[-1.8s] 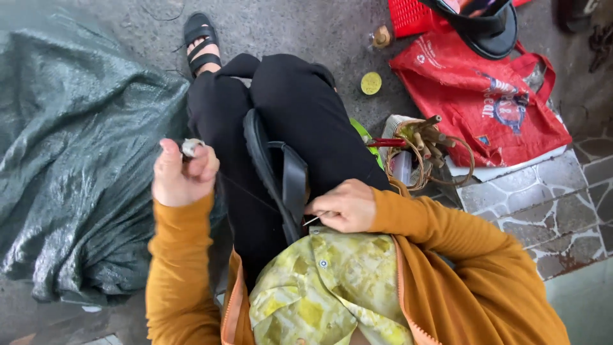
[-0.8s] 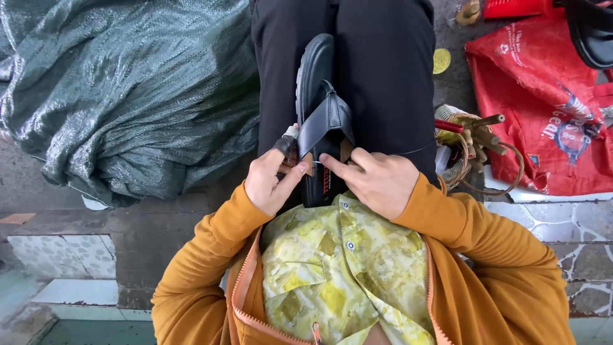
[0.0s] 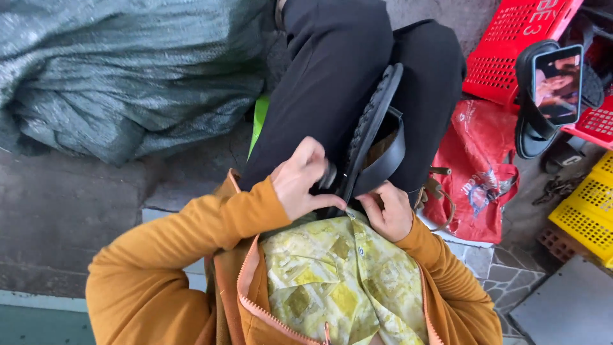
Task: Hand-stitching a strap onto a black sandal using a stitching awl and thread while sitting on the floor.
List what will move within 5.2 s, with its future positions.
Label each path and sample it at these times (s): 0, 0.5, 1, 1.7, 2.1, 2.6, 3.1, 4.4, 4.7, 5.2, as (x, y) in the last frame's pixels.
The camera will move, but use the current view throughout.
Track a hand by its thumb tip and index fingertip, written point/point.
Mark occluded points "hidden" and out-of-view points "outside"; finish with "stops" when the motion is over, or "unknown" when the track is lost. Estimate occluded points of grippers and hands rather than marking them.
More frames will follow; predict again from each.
black thong sandal: (372, 139) (370, 143) (339, 135) (350, 131) (349, 130) (356, 149) (352, 142) (357, 141) (374, 142) (369, 143)
stitching awl: hidden hidden hidden (347, 182) (355, 191) (366, 206) (364, 197) hidden hidden hidden
black thread: hidden hidden hidden (392, 182) (383, 189) (355, 163) (322, 132) hidden hidden hidden
left hand: (345, 208)/(324, 170) (329, 191)/(331, 145) (350, 189)/(335, 164) (336, 174)/(329, 146) (329, 174)/(324, 143) (299, 188)/(314, 203) (283, 26)/(300, 66) (338, 204)/(336, 111) (347, 206)/(330, 158) (325, 186)/(330, 149)
right hand: (358, 197)/(364, 194) (354, 199)/(355, 192) (375, 208)/(360, 201) (352, 196)/(350, 184) (461, 211)/(465, 214) (369, 214)/(368, 185) (370, 199)/(368, 196) (346, 189)/(346, 185) (361, 192)/(367, 186) (365, 194)/(363, 196)

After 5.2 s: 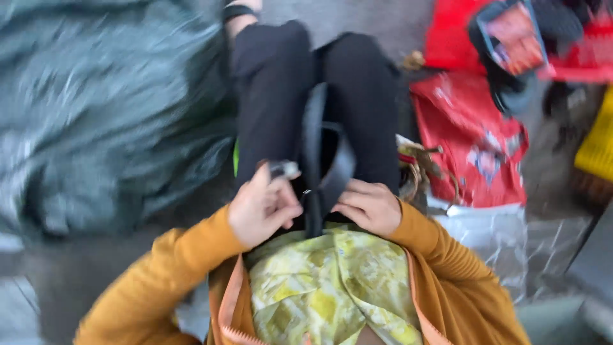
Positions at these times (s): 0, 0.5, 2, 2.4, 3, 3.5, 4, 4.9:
black thong sandal: (321, 158) (308, 159) (310, 162) (307, 162) (302, 151) (300, 151) (303, 155) (328, 158)
stitching awl: hidden hidden (353, 213) (358, 194) hidden hidden hidden hidden
left hand: (297, 209)/(290, 173) (322, 202)/(306, 181) (266, 195)/(282, 196) (235, 99)/(239, 98) (290, 194)/(280, 164) (287, 199)/(278, 174) (295, 206)/(285, 158) (303, 222)/(296, 215)
right hand: (332, 206)/(334, 208) (376, 207)/(350, 192) (340, 213)/(333, 201) (348, 200)/(346, 185) (331, 185)/(308, 170) (329, 188)/(302, 176) (328, 192)/(310, 185) (330, 197)/(326, 194)

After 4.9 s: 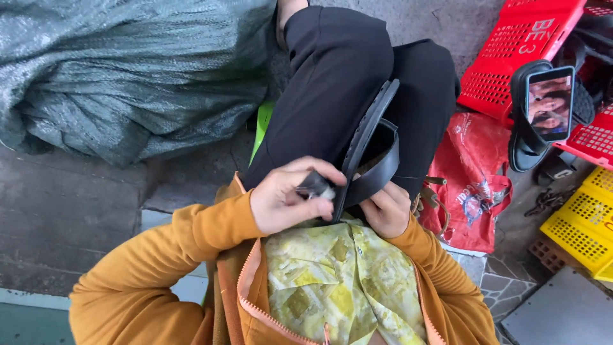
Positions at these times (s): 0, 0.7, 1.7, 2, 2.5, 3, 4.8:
black thong sandal: (369, 151) (375, 152) (398, 157) (403, 155) (412, 158) (433, 172) (433, 172)
stitching awl: hidden hidden (416, 222) (360, 198) (357, 191) hidden (450, 150)
black thread: hidden hidden (383, 184) (399, 182) (412, 177) hidden (412, 180)
left hand: (332, 205)/(326, 197) (351, 217)/(322, 192) (338, 195)/(328, 162) (340, 194)/(331, 161) (333, 195)/(321, 161) (314, 201)/(300, 159) (259, 90)/(291, 25)
right hand: (355, 190)/(354, 186) (362, 211)/(352, 209) (391, 211)/(382, 209) (367, 207)/(367, 206) (362, 200)/(359, 199) (525, 222)/(527, 220) (445, 168)/(451, 151)

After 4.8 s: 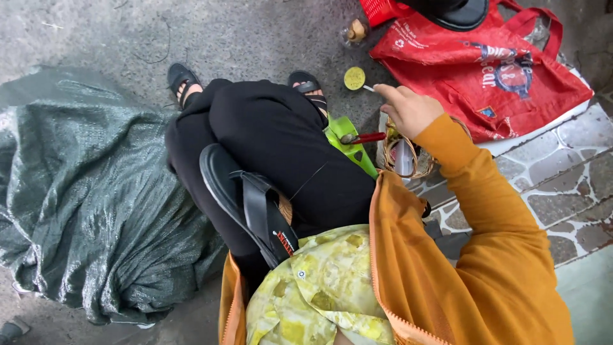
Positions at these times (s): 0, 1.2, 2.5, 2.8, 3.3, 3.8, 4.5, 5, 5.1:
black thong sandal: (249, 206) (253, 191) (245, 190) (245, 194) (259, 198) (234, 209) (251, 193) (237, 192) (236, 192)
stitching awl: (374, 90) hidden hidden hidden hidden hidden hidden (286, 217) (288, 212)
left hand: (129, 249)/(70, 243) (272, 226)/(219, 201) (259, 223)/(238, 192) (273, 235)/(247, 196) (292, 239)/(245, 193) (266, 229)/(252, 213) (293, 227)/(262, 216) (268, 222)/(247, 212) (267, 224)/(245, 212)
right hand: (382, 109)/(378, 89) (373, 126)/(379, 132) (288, 205)/(263, 203) (294, 206)/(271, 204) (305, 214)/(300, 210) (276, 220)/(269, 221) (299, 217)/(302, 211) (296, 219)/(282, 215) (297, 216)/(288, 212)

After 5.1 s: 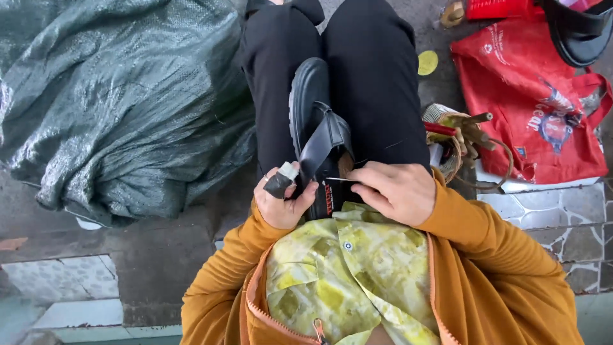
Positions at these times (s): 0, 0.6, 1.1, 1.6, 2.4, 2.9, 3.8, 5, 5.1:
black thong sandal: (316, 137) (313, 139) (317, 143) (320, 150) (319, 138) (322, 137) (337, 143) (327, 148) (329, 139)
stitching awl: (345, 180) (340, 180) (351, 189) (362, 199) hidden hidden hidden hidden hidden
black thread: (408, 133) (408, 133) (408, 133) (408, 133) (408, 133) (408, 133) (368, 143) (388, 140) (388, 141)
left hand: (314, 183)/(295, 161) (315, 185)/(295, 160) (314, 197)/(281, 162) (251, 171)/(268, 190) (300, 177)/(285, 147) (302, 181)/(282, 134) (299, 161)/(275, 143) (321, 192)/(306, 170) (351, 196)/(315, 173)
right hand: (354, 188)/(344, 180) (351, 188)/(351, 184) (557, 138)/(566, 124) (352, 192)/(346, 187) (354, 171)/(323, 159) (342, 168)/(319, 157) (351, 174)/(336, 166) (348, 183)/(340, 172) (362, 186)/(361, 179)

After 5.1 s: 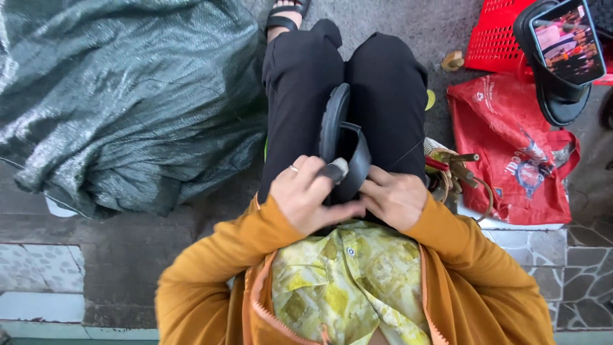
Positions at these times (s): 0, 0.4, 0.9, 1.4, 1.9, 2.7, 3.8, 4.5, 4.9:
black thong sandal: (343, 149) (335, 148) (336, 147) (336, 146) (339, 158) (339, 158) (325, 147) (327, 137) (328, 148)
stitching awl: hidden (349, 197) (350, 184) (350, 185) (373, 185) (405, 187) hidden (360, 184) (351, 181)
black thread: (404, 155) (413, 160) (413, 158) (417, 154) (382, 167) (297, 132) (388, 149) stops
left hand: (362, 202)/(331, 176) (336, 194)/(319, 173) (329, 191)/(314, 162) (330, 191)/(316, 159) (303, 191)/(284, 184) (246, 62)/(265, 75) (327, 170)/(290, 129) (344, 178)/(319, 142) (282, 160)/(255, 136)
right hand: (365, 197)/(364, 191) (366, 203)/(350, 189) (357, 196)/(358, 190) (358, 192)/(353, 186) (543, 161)/(546, 156) (401, 198)/(395, 179) (541, 200)/(538, 187) (342, 191)/(345, 144) (362, 185)/(349, 165)

